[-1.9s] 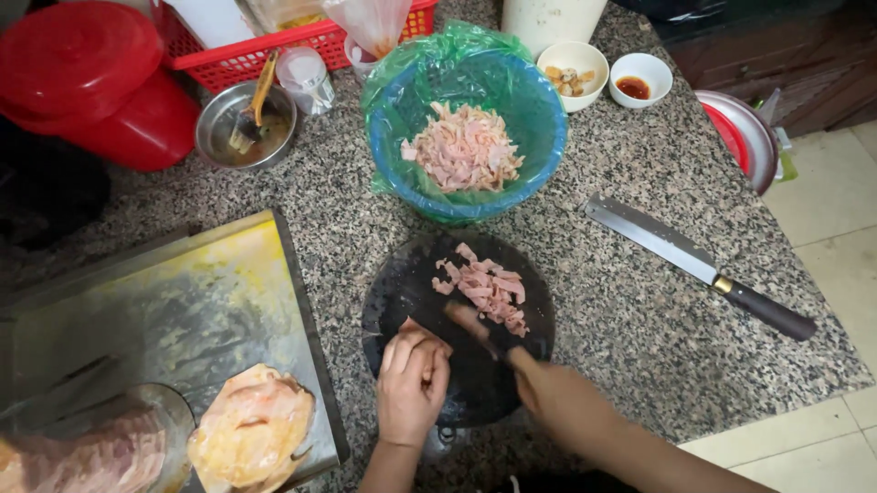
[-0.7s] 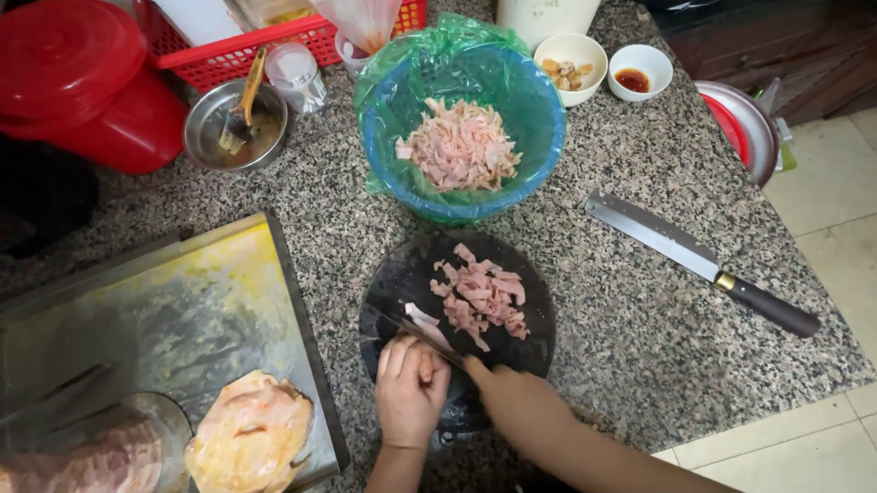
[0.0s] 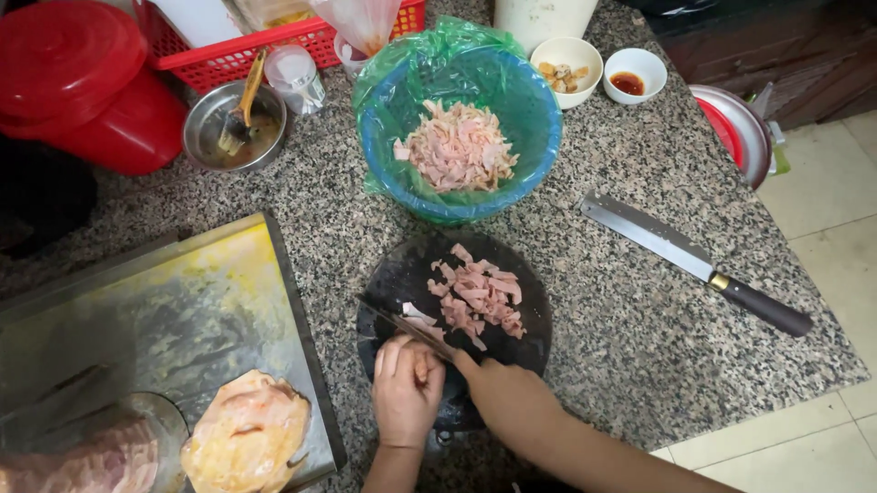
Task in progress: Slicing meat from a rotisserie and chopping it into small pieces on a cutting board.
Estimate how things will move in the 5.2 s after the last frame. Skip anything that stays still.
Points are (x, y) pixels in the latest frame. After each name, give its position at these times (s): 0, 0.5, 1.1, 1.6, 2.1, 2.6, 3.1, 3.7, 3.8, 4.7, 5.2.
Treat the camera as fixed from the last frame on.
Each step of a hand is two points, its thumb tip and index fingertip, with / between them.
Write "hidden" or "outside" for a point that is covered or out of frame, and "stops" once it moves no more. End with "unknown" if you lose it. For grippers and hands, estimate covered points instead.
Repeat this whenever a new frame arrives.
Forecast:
cleaver with wooden handle: (417, 334) (407, 327) (459, 369) (435, 353) (429, 346) (437, 355) (414, 340) (458, 371) (454, 367) (438, 359) (444, 366)
right hand: (480, 384)/(461, 362) (468, 381)/(453, 361) (525, 442)/(506, 398) (495, 410)/(484, 394) (491, 403)/(479, 390) (506, 411)/(477, 363) (477, 387)/(462, 369) (515, 436)/(510, 412) (519, 432)/(501, 400) (512, 420)/(490, 396) (512, 427)/(489, 396)

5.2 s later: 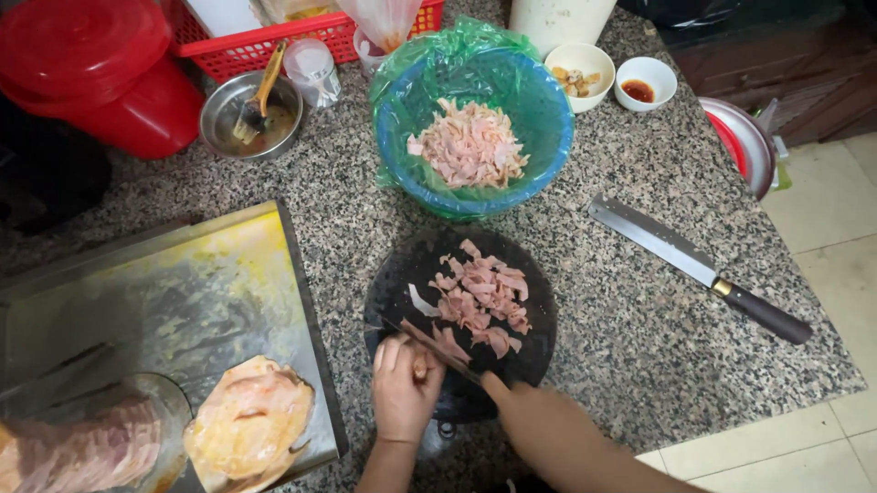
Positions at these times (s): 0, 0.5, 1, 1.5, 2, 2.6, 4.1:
cleaver with wooden handle: (448, 357) (448, 359) (446, 361) (448, 355) (471, 328) (478, 357) (456, 347)
slab of pink meat: (418, 360) (418, 362) (416, 362) (417, 365) (435, 336) (428, 343) (425, 347)
left hand: (428, 358)/(422, 354) (427, 357)/(420, 357) (425, 361)/(418, 361) (429, 362)/(426, 352) (454, 348)/(442, 331) (436, 344)/(436, 343) (435, 343)/(432, 338)
right hand: (514, 419)/(491, 388) (509, 439)/(493, 402) (515, 421)/(495, 398) (496, 405)/(500, 398) (515, 373)/(515, 357) (564, 435)/(530, 396) (530, 416)/(504, 384)

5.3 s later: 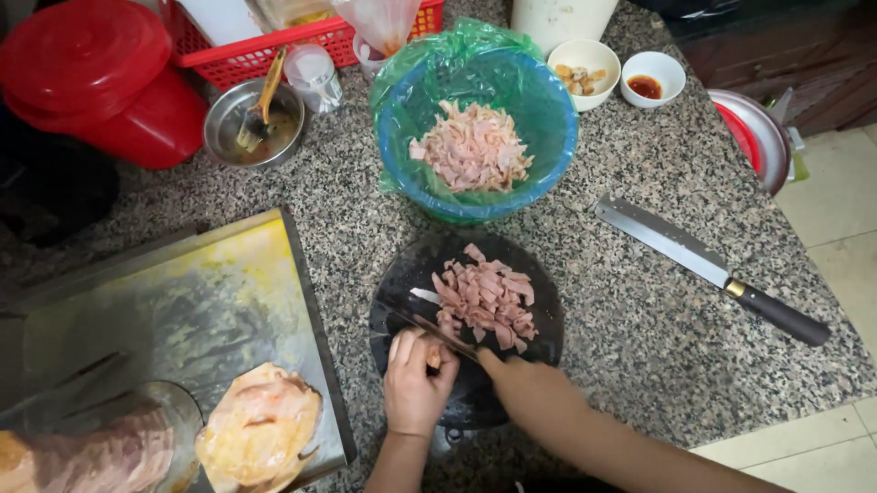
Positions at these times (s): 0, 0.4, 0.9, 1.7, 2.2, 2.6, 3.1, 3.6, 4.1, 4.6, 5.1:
cleaver with wooden handle: (438, 333) (466, 352) (464, 353) (478, 364) (433, 336) (419, 322) (425, 329) (427, 332) (425, 330) (464, 356) (438, 338)
right hand: (503, 387)/(486, 362) (539, 413)/(517, 388) (535, 417)/(517, 394) (548, 441)/(530, 406) (498, 387)/(485, 370) (479, 370)/(469, 355) (490, 383)/(453, 339) (486, 383)/(458, 343) (491, 379)/(468, 354) (520, 407)/(516, 392) (497, 390)/(483, 370)

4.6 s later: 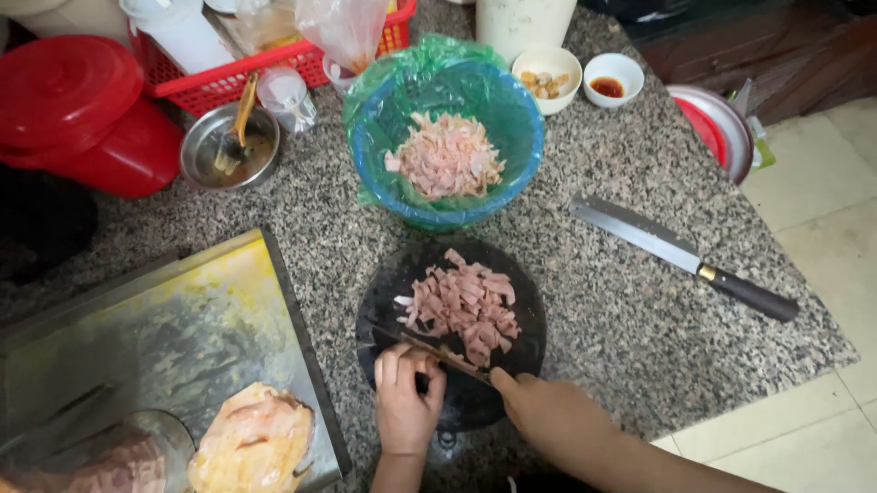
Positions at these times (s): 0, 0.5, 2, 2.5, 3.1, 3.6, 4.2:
cleaver with wooden handle: (449, 362) (423, 346) (403, 344) (457, 360) (410, 345) (405, 345) (399, 342)
right hand: (507, 406)/(503, 392) (484, 392)/(470, 373) (465, 382)/(453, 370) (499, 400)/(506, 399) (471, 386)/(459, 374) (468, 386)/(455, 368) (456, 382)/(439, 359)

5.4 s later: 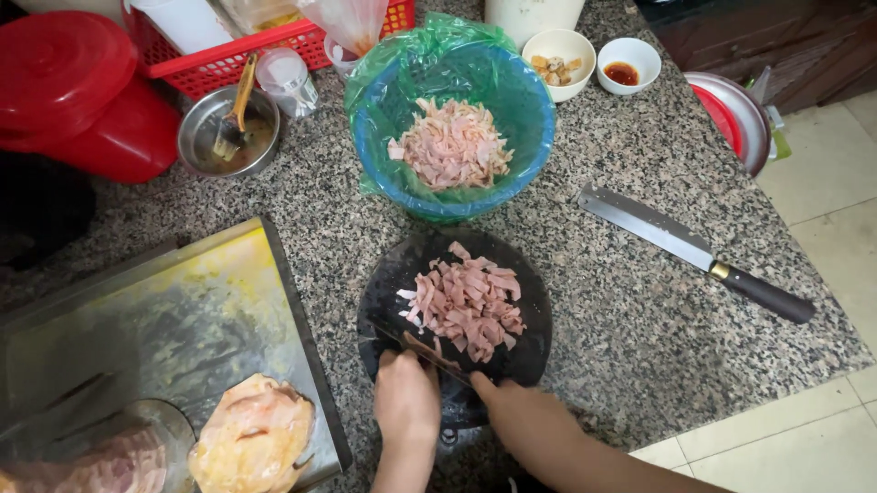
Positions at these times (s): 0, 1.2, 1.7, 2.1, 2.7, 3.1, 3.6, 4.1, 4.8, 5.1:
cleaver with wooden handle: (438, 360) (415, 348) (443, 367) (433, 357) (416, 349) (448, 376) (419, 349) (432, 365) (441, 371) (416, 353)
right hand: (502, 413)/(480, 390) (484, 402)/(462, 378) (517, 427)/(487, 395) (493, 410)/(482, 391) (476, 395)/(467, 384) (515, 430)/(496, 404) (469, 391)/(468, 386) (494, 415)/(479, 394) (502, 427)/(472, 371) (468, 400)/(461, 386)

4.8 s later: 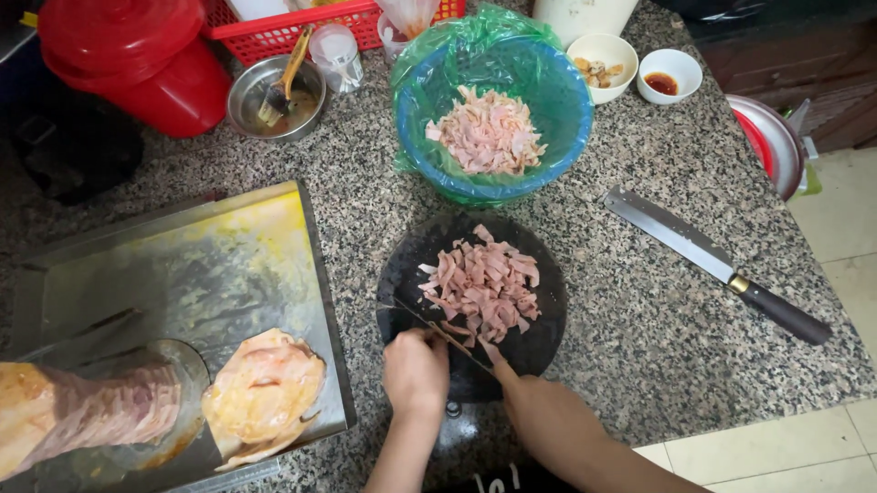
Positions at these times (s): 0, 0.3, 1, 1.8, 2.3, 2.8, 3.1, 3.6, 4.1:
cleaver with wooden handle: (456, 342) (433, 323) (447, 337) (501, 323) (540, 364) (508, 254) (508, 295) (540, 292) (519, 267)
pile of chopped pink meat: (482, 285) (482, 285) (482, 285) (482, 285) (492, 279) (476, 288) (483, 305) (491, 299) (482, 257)
left hand: (436, 337)/(437, 343) (437, 339)/(442, 343) (440, 334)/(441, 346) (510, 374)/(521, 329) (479, 308)/(491, 284) (511, 363)/(431, 318) (497, 343)/(420, 292) (514, 351)/(434, 269) (528, 289)/(434, 221)
right hand: (510, 402)/(487, 346) (479, 374)/(473, 361) (499, 388)/(493, 368) (542, 373)/(560, 357) (577, 406)/(560, 359) (563, 298)/(544, 266) (576, 332)/(544, 305) (584, 314)/(576, 317) (564, 297)/(541, 294)

